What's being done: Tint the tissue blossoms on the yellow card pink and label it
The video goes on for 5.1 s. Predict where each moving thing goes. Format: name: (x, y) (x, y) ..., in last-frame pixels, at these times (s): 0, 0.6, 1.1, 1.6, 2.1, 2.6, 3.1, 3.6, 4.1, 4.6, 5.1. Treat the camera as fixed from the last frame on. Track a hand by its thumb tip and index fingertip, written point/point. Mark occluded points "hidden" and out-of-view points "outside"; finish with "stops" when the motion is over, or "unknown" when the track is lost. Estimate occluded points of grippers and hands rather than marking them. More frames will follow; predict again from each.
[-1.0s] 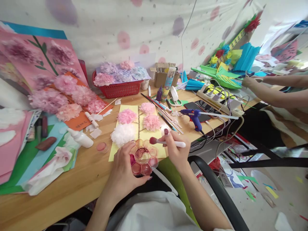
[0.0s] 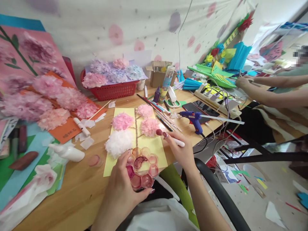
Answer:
flower-shaped clear blush palette: (142, 169) (141, 170) (141, 168) (144, 158) (148, 147) (148, 149) (147, 149) (147, 151) stops
white-handled makeup brush: (170, 138) (156, 143) (170, 122) (169, 121) (173, 128) (162, 134) (162, 137) (167, 109) (160, 110) (165, 113) (166, 122)
left hand: (146, 183)/(128, 151) (143, 181)/(127, 151) (139, 183)/(127, 151) (145, 175)/(133, 141) (153, 166)/(141, 130) (153, 167)/(140, 133) (153, 166)/(141, 132) (148, 167)/(138, 135) (149, 166)/(136, 136) (152, 164)/(137, 137) (152, 165)/(138, 137)
right hand: (162, 135)/(159, 139) (158, 136)/(156, 144) (168, 117)/(164, 122) (168, 105)/(166, 122) (169, 117)/(164, 133) (155, 135)/(157, 136) (157, 136)/(154, 141) (163, 102)/(164, 113) (156, 106)/(161, 114) (161, 111)/(164, 119) (159, 113)/(164, 122)

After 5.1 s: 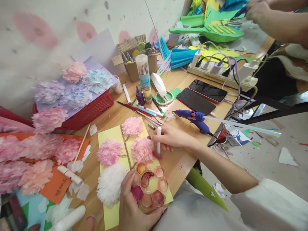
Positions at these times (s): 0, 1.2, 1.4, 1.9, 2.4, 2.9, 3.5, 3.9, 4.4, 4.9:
flower-shaped clear blush palette: (150, 185) (154, 184) (155, 184) (155, 184) (158, 200) (160, 195) stops
white-handled makeup brush: (159, 141) (152, 129) (122, 137) (121, 147) (128, 166) (144, 169) (154, 187) (148, 174) (150, 165) (165, 168)
right hand: (147, 132)/(157, 142) (141, 123)/(150, 131) (116, 136)/(129, 140) (114, 151)/(127, 151) (120, 168)/(131, 168) (131, 166)/(150, 172) (148, 183)/(165, 193) (139, 171)/(146, 174) (138, 165)/(149, 168) (152, 158)/(160, 168)

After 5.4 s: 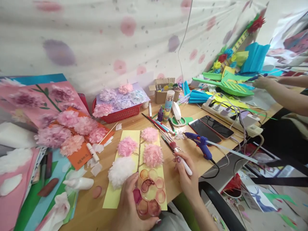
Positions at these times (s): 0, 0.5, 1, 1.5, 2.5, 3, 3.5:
flower-shaped clear blush palette: (150, 192) (132, 193) (124, 191) (122, 198) (101, 210) stops
white-handled makeup brush: (181, 160) (180, 167) (169, 170) (164, 161) (152, 168) (150, 168) (150, 170)
left hand: (148, 213)/(134, 176) (140, 208)/(114, 183) (135, 206)/(106, 184) (132, 221)/(100, 190) (109, 224)/(80, 197) unknown
right hand: (178, 160)/(174, 155) (175, 168)/(170, 167) (165, 174)/(161, 170) (161, 164)/(158, 161) (150, 167)/(150, 164) (149, 167)/(149, 165) (150, 168)/(147, 166)

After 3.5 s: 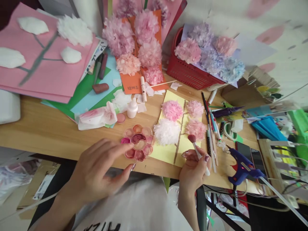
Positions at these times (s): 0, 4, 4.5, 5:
white-handled makeup brush: (199, 155) (181, 141) stops
right hand: (205, 155)/(195, 149) (218, 123)/(214, 124) (217, 127)/(211, 127) (240, 116)/(239, 112)

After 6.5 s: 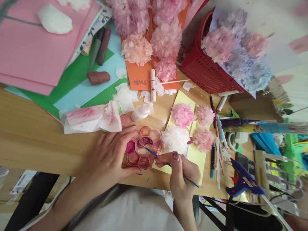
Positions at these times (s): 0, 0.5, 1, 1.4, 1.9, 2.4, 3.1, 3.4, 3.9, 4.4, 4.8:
thin blue paintbrush: (169, 165) (170, 161) (171, 160) (173, 164) (170, 166) (175, 159) (173, 150) (170, 156) (168, 157) (171, 152) (171, 155)
right hand: (174, 153)/(157, 159) (172, 152)/(157, 158) (173, 145)/(159, 156) (169, 144)/(157, 156) (168, 148)/(159, 164) (170, 142)/(164, 162) (165, 128)/(160, 151) (164, 131)/(159, 153) (162, 134)/(157, 154) (164, 133)/(158, 155) (161, 136)/(157, 156)

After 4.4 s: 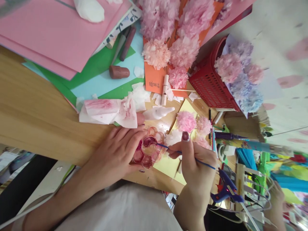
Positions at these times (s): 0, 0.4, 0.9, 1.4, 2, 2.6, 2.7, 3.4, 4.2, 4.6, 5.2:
thin blue paintbrush: (183, 155) (182, 157) (180, 159) (183, 157) (180, 158) (182, 159) (190, 160) (179, 158) (182, 164) (183, 169) (185, 173)
right hand: (179, 136)/(167, 156) (176, 139)/(166, 157) (180, 143)/(167, 157) (180, 141)/(169, 158) (180, 138)/(169, 156) (184, 139)/(171, 156) (189, 142)/(174, 155) (173, 153)/(173, 158) (175, 159)/(175, 164) (178, 166)/(176, 169) (183, 170)/(174, 173)

